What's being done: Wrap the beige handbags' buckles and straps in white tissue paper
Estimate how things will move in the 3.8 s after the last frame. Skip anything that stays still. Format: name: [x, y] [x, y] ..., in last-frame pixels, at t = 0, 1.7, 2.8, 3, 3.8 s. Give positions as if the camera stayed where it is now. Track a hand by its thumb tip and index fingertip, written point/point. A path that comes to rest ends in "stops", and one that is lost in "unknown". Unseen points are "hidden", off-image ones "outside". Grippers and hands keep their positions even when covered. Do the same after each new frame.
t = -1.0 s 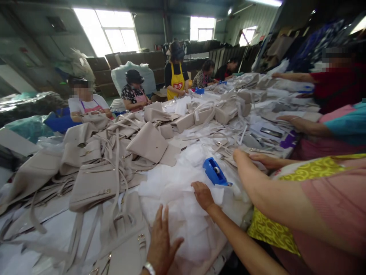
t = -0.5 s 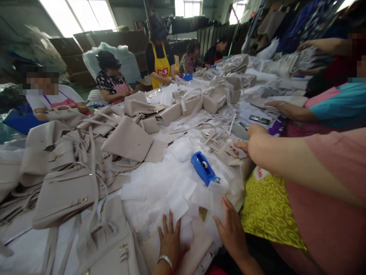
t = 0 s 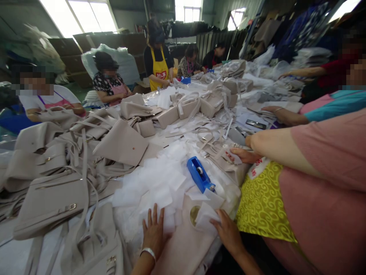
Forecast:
beige handbag with gold buckles: [94, 256] [94, 256] outside outside outside
white tissue paper sheet: [207, 218] [172, 194] outside outside outside
right hand: [214, 220]/[214, 215] [176, 185]/[181, 174] outside outside outside

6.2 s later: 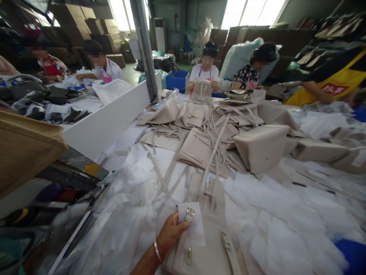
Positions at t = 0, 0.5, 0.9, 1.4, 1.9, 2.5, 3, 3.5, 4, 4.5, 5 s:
beige handbag with gold buckles: [203, 243] [207, 246] [202, 241] [203, 241] [205, 242] [205, 236] stops
white tissue paper sheet: [192, 223] [194, 225] [188, 213] [184, 216] [186, 212] [188, 223] [183, 215] [189, 214] [191, 214] [195, 214] [200, 218]
left hand: [191, 224]/[194, 213] [194, 226]/[196, 213] [189, 218]/[195, 213] [185, 213]/[192, 211] [189, 214]/[191, 207] [188, 214]/[193, 215] [188, 212]/[191, 209] [196, 222]/[193, 211] [193, 221]/[197, 219] [193, 214]/[195, 215] [197, 227]/[204, 219]

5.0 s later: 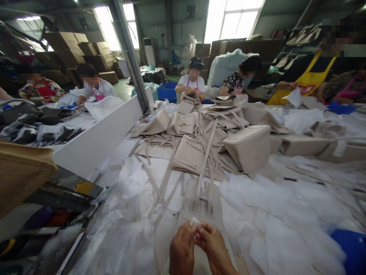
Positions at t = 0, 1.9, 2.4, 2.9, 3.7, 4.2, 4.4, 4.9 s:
beige handbag with gold buckles: [199, 246] hidden hidden [211, 256] [206, 248] [205, 243] [204, 240] [202, 241]
white tissue paper sheet: [194, 225] hidden hidden [199, 236] [191, 233] [188, 228] [181, 227] [180, 228]

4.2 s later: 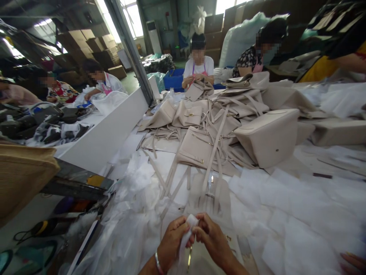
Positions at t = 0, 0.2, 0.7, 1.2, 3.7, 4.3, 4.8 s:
beige handbag with gold buckles: [207, 246] [207, 242] [204, 244] [199, 257] hidden hidden [210, 264]
white tissue paper sheet: [189, 228] [182, 226] [181, 227] [176, 242] hidden hidden [189, 242]
left hand: [189, 223]/[196, 227] [185, 219]/[191, 219] [181, 216]/[188, 221] [168, 238]/[178, 239] unknown
right hand: [195, 227]/[194, 224] [187, 223]/[187, 218] [192, 220]/[190, 209] [184, 234]/[181, 222] outside unknown

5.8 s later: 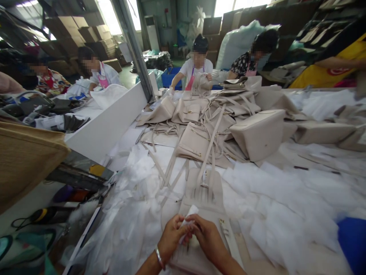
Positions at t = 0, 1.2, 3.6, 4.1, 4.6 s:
beige handbag with gold buckles: [206, 233] [203, 230] hidden hidden [209, 246]
white tissue paper sheet: [190, 215] [188, 216] hidden hidden [187, 222]
left hand: [190, 225]/[188, 224] [185, 216]/[185, 221] unknown
right hand: [192, 225]/[187, 224] [190, 217]/[188, 216] outside outside unknown

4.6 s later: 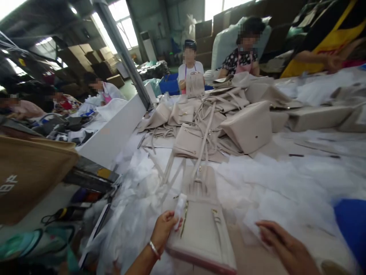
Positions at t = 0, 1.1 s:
beige handbag with gold buckles: [199, 228] [195, 218]

